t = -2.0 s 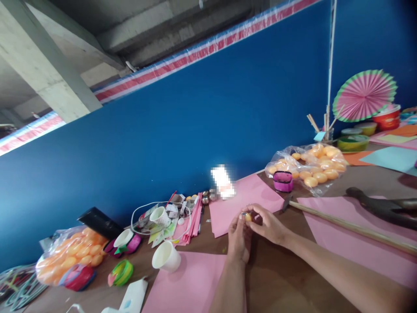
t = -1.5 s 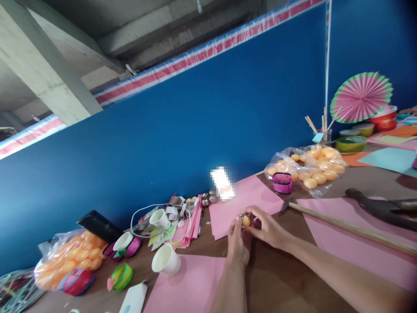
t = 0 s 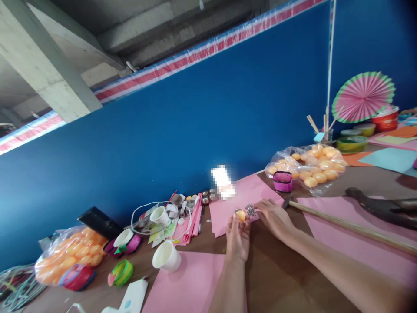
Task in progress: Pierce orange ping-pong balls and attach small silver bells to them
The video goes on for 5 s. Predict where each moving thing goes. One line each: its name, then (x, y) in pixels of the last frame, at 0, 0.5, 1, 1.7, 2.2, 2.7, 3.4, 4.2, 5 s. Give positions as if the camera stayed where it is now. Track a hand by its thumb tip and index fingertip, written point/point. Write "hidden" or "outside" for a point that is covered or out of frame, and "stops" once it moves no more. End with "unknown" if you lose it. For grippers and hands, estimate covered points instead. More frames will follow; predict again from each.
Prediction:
small silver bell: hidden hidden (254, 209) (248, 209) (243, 211) stops
left hand: (237, 214)/(239, 212) (236, 214)/(240, 213) (241, 215)/(241, 208) (239, 215)/(240, 210) (241, 216)/(238, 207) (241, 215)/(239, 206) (242, 216)/(239, 206) stops
right hand: (258, 209)/(255, 210) (257, 210)/(257, 214) (255, 208)/(253, 209) (250, 211)/(248, 212) (250, 212)/(250, 215) (249, 214)/(249, 218) (249, 215)/(249, 219) (250, 215)/(251, 218) (250, 214)/(251, 216)

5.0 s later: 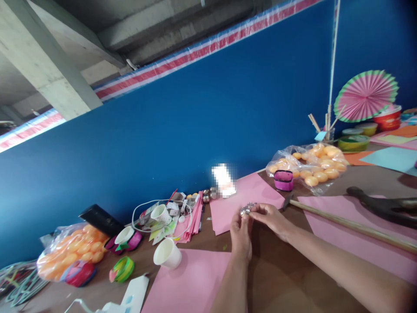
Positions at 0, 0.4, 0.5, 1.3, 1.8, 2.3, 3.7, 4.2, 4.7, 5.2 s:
orange ping-pong ball: (246, 214) (245, 214) (245, 214) (246, 214) (221, 198) (212, 197) (219, 258) (235, 263) stops
small hammer with light wooden handle: (347, 223) (347, 223) (347, 223) (347, 223) (347, 223) (347, 223) hidden (274, 258) (275, 262) (275, 258)
small silver bell: (245, 211) (245, 212) (245, 212) (245, 211) (220, 196) (210, 195) (218, 255) (233, 258) stops
left hand: (246, 214)/(242, 205) (245, 215)/(245, 207) (246, 214)/(247, 207) (246, 214)/(240, 204) (224, 200)/(217, 192) (209, 201)/(205, 189) (218, 264)/(211, 243) (239, 264)/(230, 243) (243, 263)/(233, 245) (246, 267)/(231, 249)
right hand: (251, 212)/(252, 215) (250, 211)/(248, 208) (250, 211)/(247, 209) (254, 208)/(249, 207) (242, 246)/(238, 246) outside/(230, 311) unknown

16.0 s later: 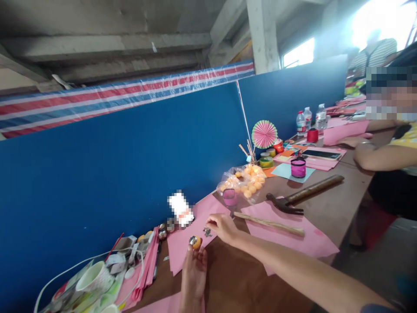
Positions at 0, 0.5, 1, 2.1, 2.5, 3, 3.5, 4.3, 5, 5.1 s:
small silver bell: hidden hidden hidden hidden hidden (208, 229) (206, 237) (206, 239) stops
right hand: (207, 223)/(207, 227) (216, 223)/(212, 225) (211, 236)/(210, 240) (214, 234)/(214, 238) (213, 234)/(212, 237) (210, 233)/(209, 235) (207, 235)/(207, 237) (207, 239)/(206, 240) (207, 237)/(209, 238) (207, 237)/(209, 237)

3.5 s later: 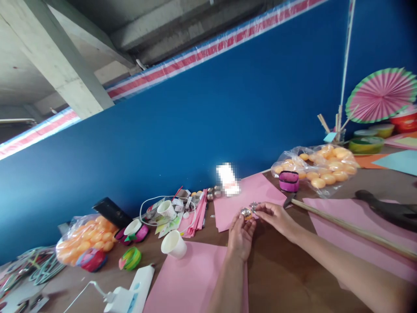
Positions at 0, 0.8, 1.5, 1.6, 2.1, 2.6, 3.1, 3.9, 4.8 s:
left hand: (243, 215)/(244, 210) (244, 215)/(245, 211) (243, 215)/(244, 210) (243, 215)/(244, 211) (243, 215)/(244, 211) (244, 216)/(241, 207) (245, 216)/(243, 206) (249, 217)/(246, 208) (254, 221)/(246, 206)

